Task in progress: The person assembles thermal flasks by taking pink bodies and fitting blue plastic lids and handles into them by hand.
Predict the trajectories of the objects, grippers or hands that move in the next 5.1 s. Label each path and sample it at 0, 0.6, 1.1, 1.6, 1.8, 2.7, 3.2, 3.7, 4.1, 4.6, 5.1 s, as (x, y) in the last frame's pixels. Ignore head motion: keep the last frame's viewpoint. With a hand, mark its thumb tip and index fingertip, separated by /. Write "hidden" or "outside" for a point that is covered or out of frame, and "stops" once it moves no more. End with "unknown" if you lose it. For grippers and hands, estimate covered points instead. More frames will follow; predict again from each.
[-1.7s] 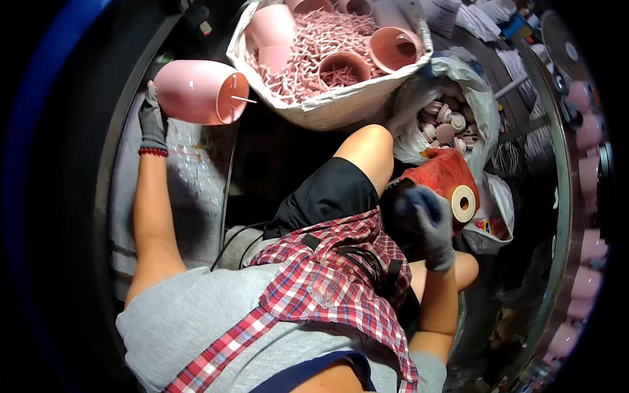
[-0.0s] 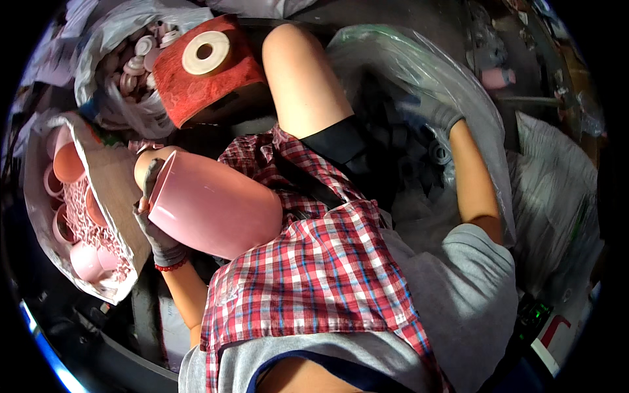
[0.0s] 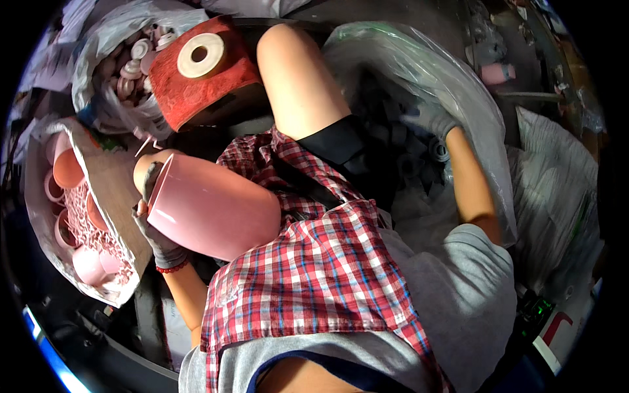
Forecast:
pink flask body: (213, 208) (200, 217) (210, 186) (218, 186) (203, 192) (238, 227) (230, 233) (226, 224) (226, 224) (149, 197) (155, 89)
blue flask top with handle: hidden hidden (429, 137) outside (204, 5) (193, 169) (201, 162) (179, 164) (181, 170) (95, 180) (129, 44)
left hand: (134, 208)/(151, 179) (129, 235)/(146, 190) (144, 198)/(162, 150) (152, 222)/(153, 142) (191, 251)/(160, 127) (184, 234)/(189, 152) (174, 240)/(172, 138) (182, 218)/(158, 139) (187, 223)/(151, 139) (101, 226)/(78, 164) (153, 63)/(103, 47)
right hand: (405, 115)/(406, 98) (412, 138)/(424, 127) (432, 152)/(431, 126) outside outside (240, 119)/(215, 82) (249, 116)/(229, 85) (247, 116)/(222, 106) (234, 105)/(213, 93) (197, 74)/(179, 42) unknown

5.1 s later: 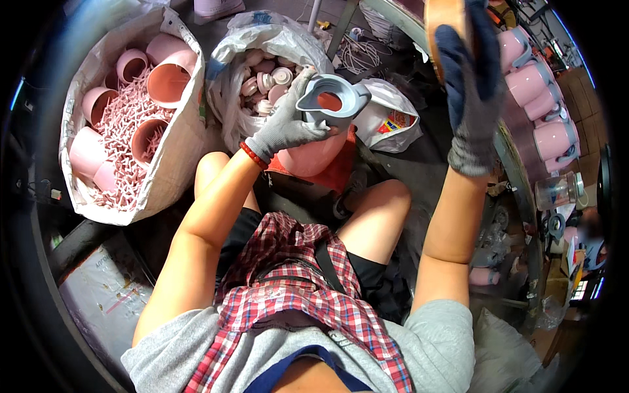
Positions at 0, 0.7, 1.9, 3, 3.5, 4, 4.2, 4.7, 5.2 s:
pink flask body: (313, 149) (284, 153) (394, 95) (341, 139) (352, 177) (336, 175) (351, 178) (352, 247) (360, 204)
blue flask top with handle: (331, 101) (276, 93) (354, 55) (261, 133) (262, 157) (225, 141) (252, 136) (240, 201) (326, 170)
pink and white screw stopper: hidden hidden (288, 79) (227, 136) (227, 167) (190, 149) (208, 143) (228, 197) (262, 258)
cream tape roll: (447, 34) (366, 111) (341, 158) stops
left hand: (332, 136)/(313, 71) (278, 133)/(261, 96) (294, 107)/(293, 92) (207, 121)/(236, 111) (226, 162)/(241, 129) (169, 135)/(209, 110) (188, 137)/(213, 97) (235, 158)/(254, 153) (288, 256)/(292, 176)
right hand: (412, 53)/(428, 21) (359, 113)/(376, 92) (424, 114)/(413, 109) (382, 164)/(387, 149) (394, 211)/(401, 186) (372, 227)/(370, 204) (388, 218)/(400, 191) (382, 275)/(395, 245) (376, 187)/(368, 162)

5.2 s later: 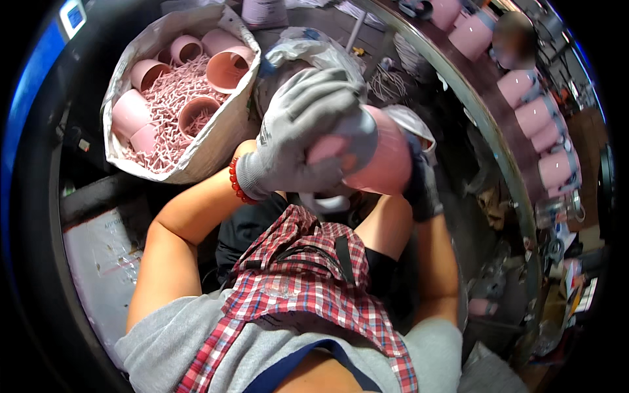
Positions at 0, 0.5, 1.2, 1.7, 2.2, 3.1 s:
pink flask body: (381, 152) (342, 171) (525, 105) hidden hidden (487, 42)
blue flask top with handle: (356, 140) (337, 132) (551, 80) hidden hidden (505, 27)
pink and white screw stopper: (329, 152) (331, 110) hidden hidden hidden hidden
left hand: (343, 157)/(359, 99) (346, 117)/(361, 85) (269, 146)/(262, 152) (300, 174)/(295, 175) (290, 200)/(286, 200) (217, 79)/(215, 56)
right hand: (389, 161)/(383, 146) (405, 164)/(391, 142) (558, 108)/(558, 105) (483, 112)/(492, 84) (481, 114)/(491, 88) (485, 104)/(498, 89)

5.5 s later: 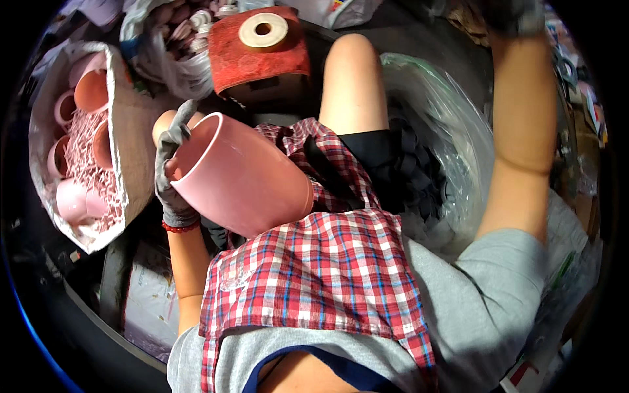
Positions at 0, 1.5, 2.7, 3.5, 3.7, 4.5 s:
pink flask body: (242, 177) (240, 164) (266, 194) (222, 190) (163, 140) (238, 48)
blue flask top with handle: hidden (447, 136) (233, 134) (163, 128) (119, 99) (209, 20)
cream tape roll: (263, 30) (263, 30) (263, 30) (263, 30) (254, 27) outside
left hand: (159, 162)/(180, 129) (196, 212)/(205, 93) (227, 225)/(229, 107) (170, 172)/(146, 95) (139, 130)/(93, 89) (233, 36)/(177, 1)

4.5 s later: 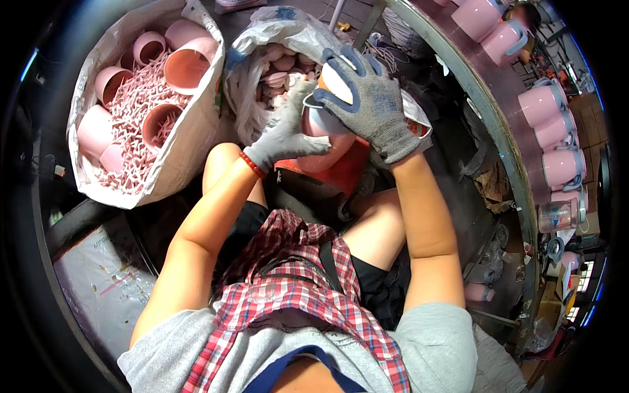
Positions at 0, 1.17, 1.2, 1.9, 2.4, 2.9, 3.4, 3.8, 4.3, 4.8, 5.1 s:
pink flask body: (326, 149) (382, 78) (391, 81) (375, 88) (357, 115) (362, 155) (356, 166) (351, 173) (355, 166) (345, 180) (358, 186)
blue flask top with handle: (324, 113) (347, 31) (360, 35) (333, 54) (284, 101) (275, 148) (282, 158) (255, 163) (273, 161) (290, 171) (272, 168)
pink and white screw stopper: hidden (267, 79) (277, 80) (272, 71) (252, 89) (248, 147) (247, 162) (230, 167) (232, 177) (239, 234) (222, 199)
cream tape roll: (337, 81) (342, 142) stops
left hand: (331, 139)/(313, 74) (274, 83)/(263, 74) (279, 87)/(267, 73) (279, 76)/(269, 76) (248, 89)/(251, 80) (240, 106)/(259, 99) (239, 131)/(261, 119) (224, 119)/(247, 119) (225, 156)/(241, 125) (229, 226)/(253, 146) (208, 172)/(212, 88)
right hand: (320, 95)/(333, 52) (419, 85)/(408, 80) (422, 89)/(411, 85) (401, 96)/(398, 94) (398, 134)/(398, 120) (403, 191)/(415, 165) (405, 175)/(411, 154) (386, 218)/(400, 193) (397, 191)/(404, 165) (394, 173)/(378, 157) (397, 198)/(417, 177)

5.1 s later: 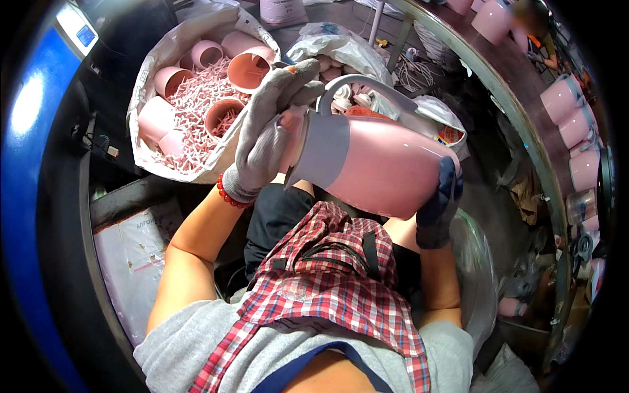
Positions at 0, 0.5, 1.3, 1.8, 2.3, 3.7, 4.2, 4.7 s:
pink flask body: (393, 167) (399, 146) (402, 140) (396, 135) (401, 248) (544, 83) (523, 52) (523, 52)
pink flask body: hidden (142, 221) (142, 221) (142, 221) (142, 221) (142, 221) (154, 201) (45, 144)
blue flask top with handle: (323, 149) (324, 140) (307, 129) (315, 129) (396, 242) hidden (539, 33) (539, 33)
pink and white screw stopper: (293, 140) (296, 135) (278, 125) (285, 124) (368, 244) hidden hidden hidden
left hand: (288, 116)/(292, 69) (289, 116)/(295, 81) (279, 120)/(282, 83) (289, 123)/(291, 89) (355, 263)/(428, 218) (133, 198)/(122, 200) (134, 219)/(129, 221) (102, 192)/(112, 177)
right hand: (427, 178)/(442, 158) (430, 168)/(444, 147) (447, 156)/(452, 138) (443, 143)/(441, 123) (382, 160)/(374, 150) (526, 85)/(532, 77) (480, 55)/(490, 41) (303, 149)/(314, 139)

